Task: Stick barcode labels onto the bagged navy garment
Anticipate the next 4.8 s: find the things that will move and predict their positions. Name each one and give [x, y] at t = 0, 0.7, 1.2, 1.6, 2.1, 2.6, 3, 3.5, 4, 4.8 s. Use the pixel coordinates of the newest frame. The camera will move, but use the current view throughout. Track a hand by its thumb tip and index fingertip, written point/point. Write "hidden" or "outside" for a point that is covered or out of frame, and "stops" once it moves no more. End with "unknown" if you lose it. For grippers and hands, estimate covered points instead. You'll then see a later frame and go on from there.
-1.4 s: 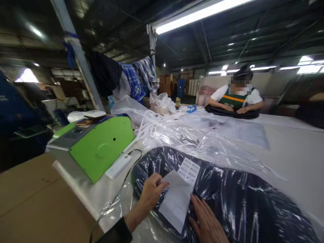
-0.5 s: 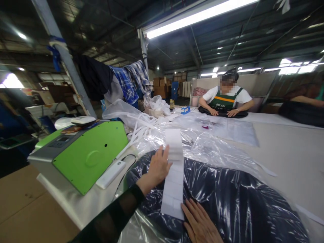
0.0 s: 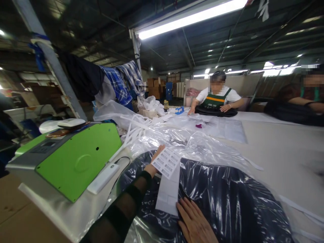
white barcode label sheet: [173, 174] [178, 175] [180, 171] [180, 171] [171, 197] [173, 206] [174, 203] [177, 201] [180, 198] [180, 192]
right hand: [181, 220]/[177, 205] [180, 218]/[176, 206] [180, 220]/[178, 205] [181, 220]/[178, 206] [182, 219]/[181, 202] [184, 220]/[184, 200] [183, 227]/[176, 205] [183, 215]/[175, 215] [187, 212]/[178, 209] [189, 217]/[184, 204]

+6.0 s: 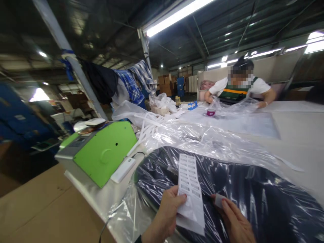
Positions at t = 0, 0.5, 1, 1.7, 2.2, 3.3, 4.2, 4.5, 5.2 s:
white barcode label sheet: [189, 192] [126, 150] [127, 158] [131, 162] stops
small barcode sticker: [220, 200] hidden hidden [201, 207] [198, 184] [207, 185] [207, 177] [209, 202] [202, 212]
left hand: [188, 195]/[190, 188] [116, 143]/[114, 138] [121, 155]/[123, 154] [199, 198]/[200, 207] [195, 181]/[193, 185] [207, 184]/[206, 185] [201, 179]/[205, 181] [205, 211]/[209, 208] [195, 204]/[201, 199]

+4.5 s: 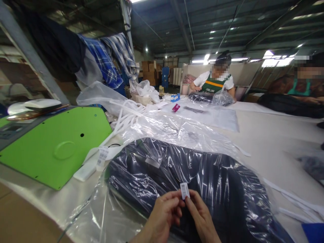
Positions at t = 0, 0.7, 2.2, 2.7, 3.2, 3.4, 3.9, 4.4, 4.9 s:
small barcode sticker: [185, 190] [177, 200] [199, 230] [198, 233] [190, 213] [174, 170] [186, 171] stops
left hand: [181, 200]/[184, 195] [171, 194]/[177, 189] [189, 225]/[202, 227] [190, 219]/[199, 223] [187, 201]/[189, 206] [176, 170]/[175, 171] [187, 171]/[186, 171] [185, 173]/[185, 172] [185, 174]/[185, 173]
right hand: [186, 197]/[182, 195] [181, 204]/[181, 209] unknown

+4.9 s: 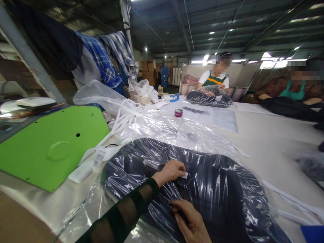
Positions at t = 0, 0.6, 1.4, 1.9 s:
left hand: [183, 175]/[184, 174] [180, 172]/[181, 167] [188, 197]/[188, 177] [174, 200]/[177, 180]
right hand: [179, 214]/[172, 205] [180, 214]/[173, 205] [162, 197]/[161, 190] [199, 213]/[192, 199]

